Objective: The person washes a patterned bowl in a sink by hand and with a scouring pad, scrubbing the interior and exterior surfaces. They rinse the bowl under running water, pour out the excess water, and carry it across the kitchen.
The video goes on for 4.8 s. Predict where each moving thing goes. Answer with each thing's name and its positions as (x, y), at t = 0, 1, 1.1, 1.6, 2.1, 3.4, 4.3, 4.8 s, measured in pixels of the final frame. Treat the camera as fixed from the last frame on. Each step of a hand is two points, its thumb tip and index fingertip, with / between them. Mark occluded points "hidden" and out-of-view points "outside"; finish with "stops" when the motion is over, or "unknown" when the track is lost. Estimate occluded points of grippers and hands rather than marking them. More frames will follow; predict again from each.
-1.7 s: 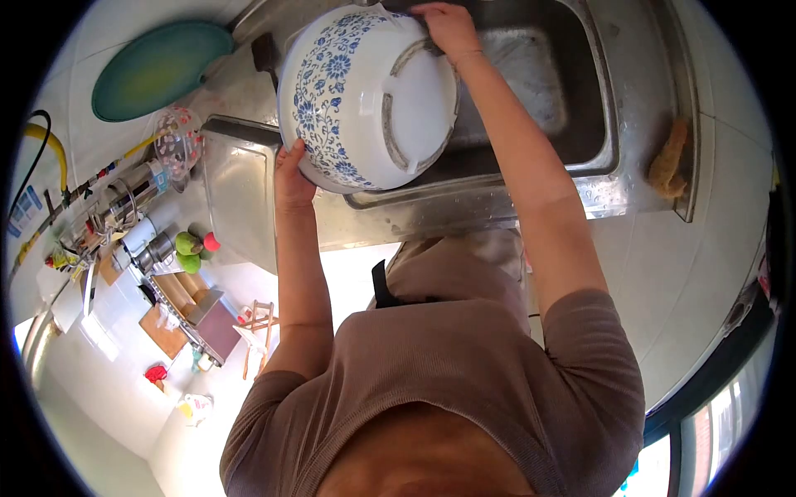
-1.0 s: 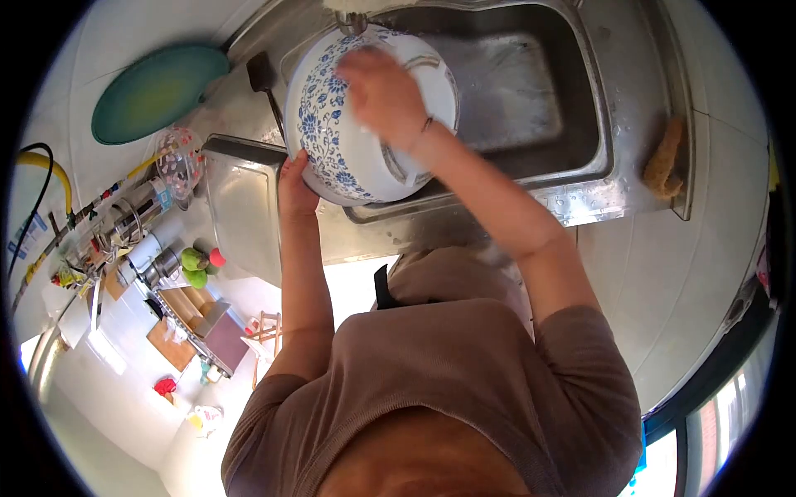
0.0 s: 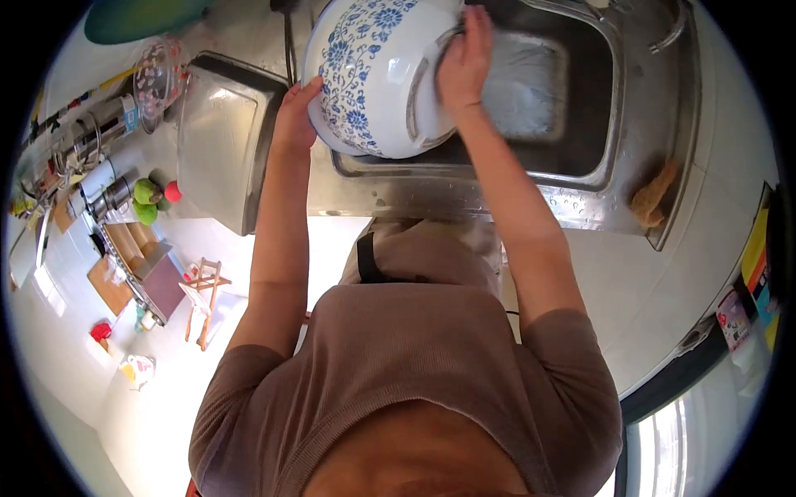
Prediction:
large white bowl with blue floral pattern: (383, 75) (392, 89) (394, 90) (377, 99) (380, 102) (381, 72) (395, 63) (397, 64)
dark steel wool scouring pad: (448, 43) (482, 99) (470, 115) (358, 121) (521, 78) (330, 51) (444, 36) (426, 36)
left hand: (318, 76)/(326, 69) (316, 79)/(329, 70) (315, 77)/(328, 69) (319, 78)/(333, 68) (320, 80)/(333, 70) (322, 78)/(333, 72) outside/(381, 17) (341, 42)/(349, 63)
right hand: (458, 36)/(463, 10) (485, 78)/(474, 76) (476, 99)/(467, 97) (364, 131)/(355, 122) (517, 56)/(522, 44) (331, 45)/(324, 43) (440, 16)/(435, 5) outside

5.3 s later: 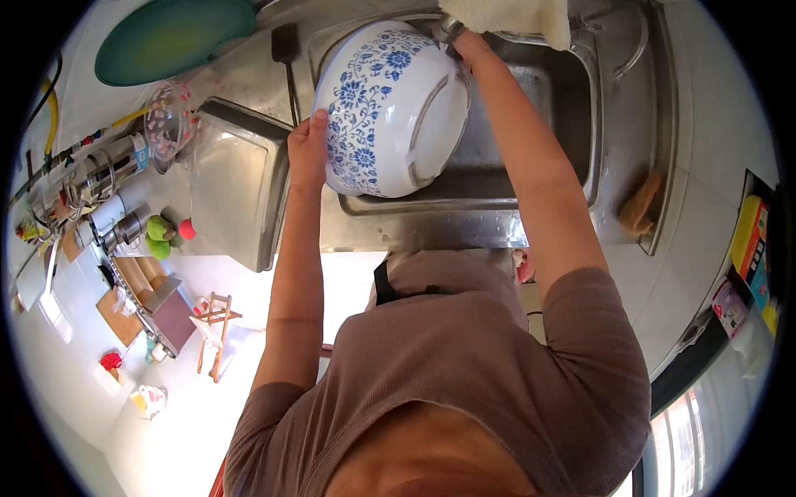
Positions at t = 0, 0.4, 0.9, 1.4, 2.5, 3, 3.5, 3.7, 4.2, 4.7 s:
dark steel wool scouring pad: (399, 92) (382, 96) hidden hidden (423, 73) (453, 77) (470, 122) (413, 119) (466, 116) (434, 108)
left hand: (322, 107)/(335, 117) (319, 111)/(334, 115) (318, 116)/(330, 115) (366, 25)/(371, 37) (328, 105)/(335, 125) (321, 107)/(333, 119) stops
right hand: (438, 21)/(431, 22) (392, 99)/(377, 87) (391, 95)/(375, 81) (388, 88)/(376, 74) (426, 57)/(421, 49) (463, 53)/(457, 47) (472, 120)/(480, 108) (411, 122)/(410, 100) (479, 116)/(479, 112) (447, 88)/(451, 65)

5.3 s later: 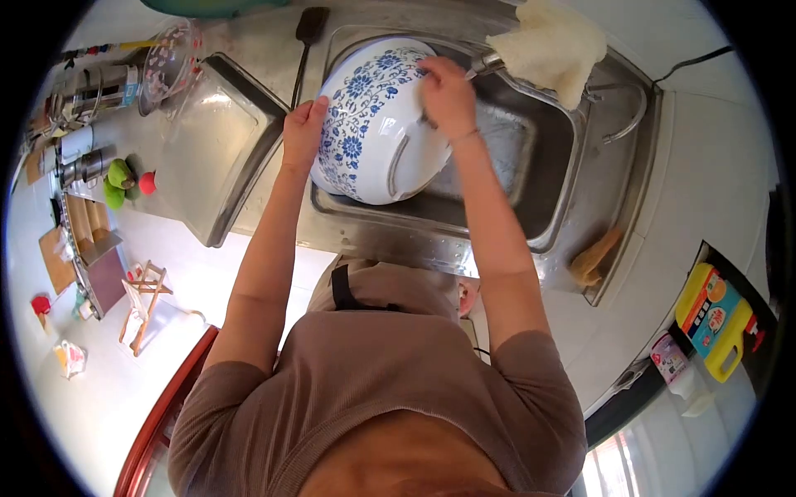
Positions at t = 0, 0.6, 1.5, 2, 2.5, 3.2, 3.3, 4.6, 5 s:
large white bowl with blue floral pattern: (382, 121) (381, 123) (354, 132) (350, 130) (347, 132) (367, 150) (369, 147) (354, 165) (361, 176)
dark steel wool scouring pad: (429, 114) (432, 180) (427, 79) (469, 92) (460, 105) (490, 128) (497, 143) (449, 266) (453, 268)
left hand: (323, 94)/(327, 113) (325, 99)/(329, 110) (327, 102)/(329, 116) (330, 105)/(333, 118) (364, 112)/(359, 124) (378, 134)/(369, 134) (385, 143)/(377, 140) (320, 244)/(310, 238) (323, 247)/(313, 237)
right hand: (429, 76)/(423, 63) (438, 163)/(431, 158) (428, 47)/(427, 36) (463, 69)/(459, 63) (437, 60)/(450, 77) (461, 89)/(466, 108) (469, 101)/(468, 124) (449, 222)/(445, 224) (449, 233)/(445, 229)

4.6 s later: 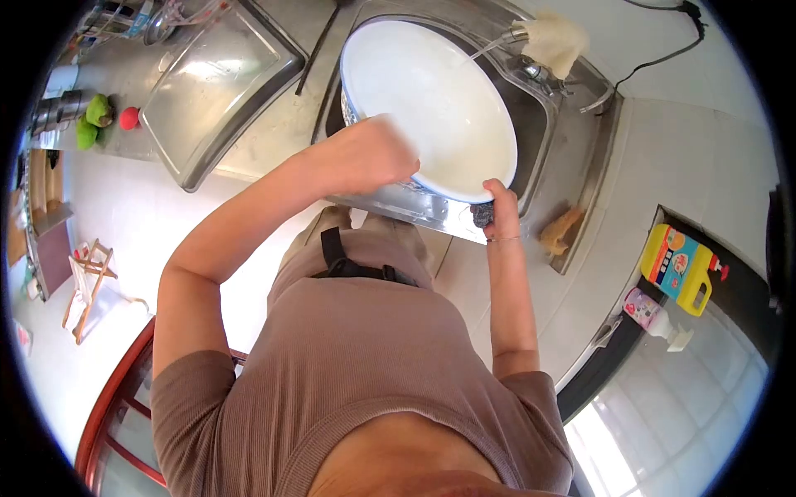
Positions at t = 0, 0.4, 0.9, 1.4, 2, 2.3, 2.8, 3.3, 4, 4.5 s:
large white bowl with blue floral pattern: (427, 112) (428, 123) (432, 137) (428, 151) (418, 160) (424, 161) (422, 162) (440, 127) (427, 108) (427, 120)
dark steel wool scouring pad: (483, 214) (482, 218) (485, 228) (481, 239) (462, 252) (449, 264) (454, 264) (486, 227) (537, 141) (543, 115)
left hand: (398, 173)/(392, 164) (396, 178)/(389, 166) (401, 191)/(395, 180) (395, 207)/(388, 196) (372, 223)/(365, 212) (361, 197)/(360, 169) (351, 169)/(356, 162) (373, 149)/(374, 146) (365, 140)/(365, 137) (368, 149)/(366, 144)
right hand: (488, 175)/(479, 179) (484, 185)/(475, 185) (488, 197)/(480, 196) (486, 207)/(481, 204) (469, 219)/(470, 216) (461, 233)/(464, 225) (463, 233)/(467, 224) (493, 192)/(492, 186) (539, 112)/(534, 112) (545, 89)/(543, 94)

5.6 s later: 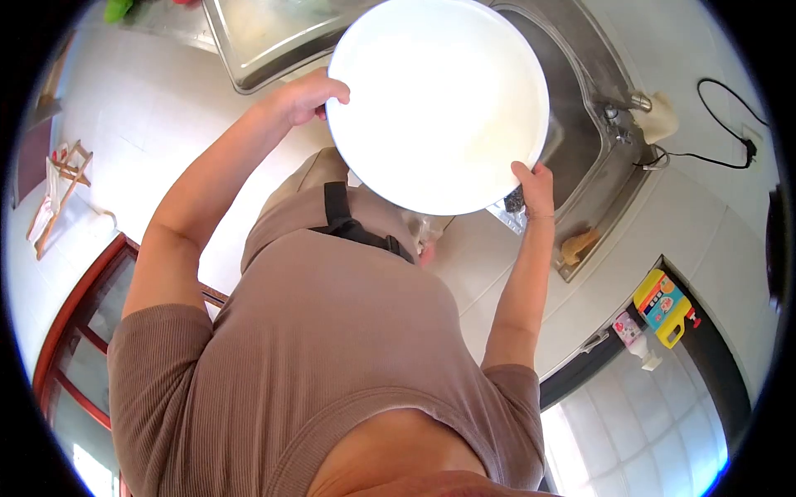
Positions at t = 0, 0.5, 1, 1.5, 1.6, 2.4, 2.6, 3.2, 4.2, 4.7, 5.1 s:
large white bowl with blue floral pattern: (438, 104) (423, 101) (422, 104) (414, 107) (412, 105) (407, 89) (409, 87) (419, 89) stops
dark steel wool scouring pad: (515, 199) (497, 201) (448, 174) (377, 141) (356, 152) (363, 39) (456, 74) (350, 26) (440, 17) (498, 157) (453, 78)
left hand: (348, 93)/(356, 84) (335, 85)/(338, 69) (346, 75)/(348, 72) (332, 59)/(341, 57) (332, 56)/(345, 57) (326, 95)/(328, 60) stops
right hand: (514, 160)/(513, 156) (497, 161)/(497, 162) (559, 120)/(572, 122) (377, 132)/(372, 118) (355, 146)/(352, 137) (365, 25)/(359, 18) (459, 59)/(462, 52) (356, 11)/(354, 6) (445, 9)/(444, 5) (514, 122)/(517, 124) (450, 89)/(454, 75)

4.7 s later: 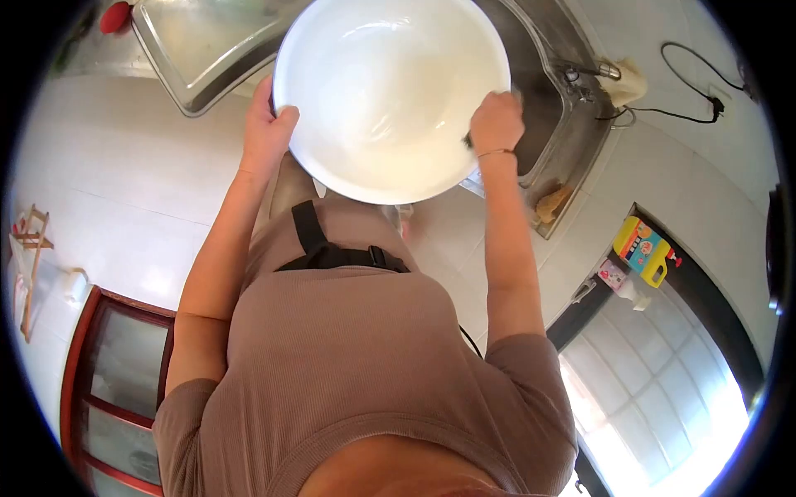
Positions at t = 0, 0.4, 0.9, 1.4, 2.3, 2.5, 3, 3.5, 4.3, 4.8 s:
large white bowl with blue floral pattern: (392, 87) (390, 88) (387, 108) (387, 112) (387, 99) (389, 93) (397, 89) (399, 88) (405, 89) (412, 90)
dark steel wool scouring pad: (471, 138) (415, 63) (474, 92) (378, 172) (389, 150) (319, 83) (334, 120) (404, 127) (375, 167) (552, 106)
right hand: (484, 101)/(487, 102) (413, 75)/(416, 59) (480, 95)/(474, 85) (385, 175)/(385, 163) (396, 156)/(388, 146) (328, 87)/(315, 73) (344, 131)/(335, 121) (403, 137)/(396, 136) (361, 150)/(355, 150) (553, 90)/(552, 84)

